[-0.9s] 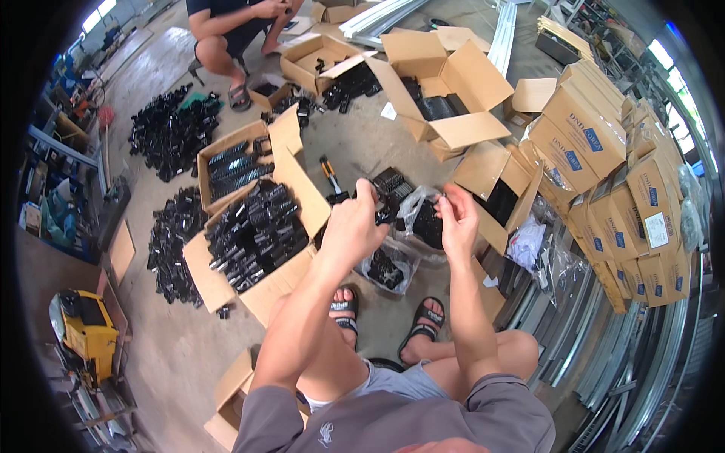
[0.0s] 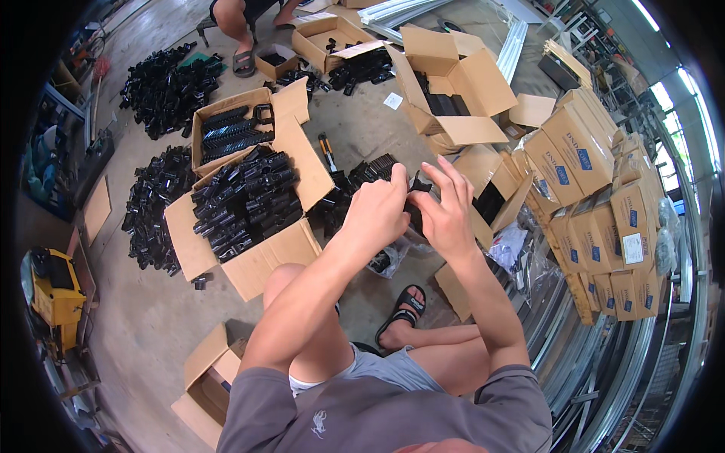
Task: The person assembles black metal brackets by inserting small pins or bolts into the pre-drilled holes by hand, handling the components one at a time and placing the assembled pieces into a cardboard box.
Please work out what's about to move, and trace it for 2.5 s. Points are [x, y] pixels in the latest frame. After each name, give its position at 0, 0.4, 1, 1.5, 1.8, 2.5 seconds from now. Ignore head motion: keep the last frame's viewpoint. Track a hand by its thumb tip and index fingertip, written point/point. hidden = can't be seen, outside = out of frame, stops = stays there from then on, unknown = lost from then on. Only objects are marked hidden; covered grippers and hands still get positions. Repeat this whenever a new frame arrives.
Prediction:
black metal bracket: [412, 193] [410, 191] [421, 190] [424, 193] [423, 192] [428, 188]
left hand: [401, 211]/[398, 183] [399, 208]/[394, 184] [418, 195]/[407, 178] [417, 199]/[409, 183] [419, 199]/[411, 183] [423, 197]/[416, 178]
right hand: [422, 200]/[419, 197] [426, 198]/[424, 195] [444, 186]/[427, 182] [448, 187]/[427, 186] [443, 186]/[427, 184] [446, 179]/[433, 178]

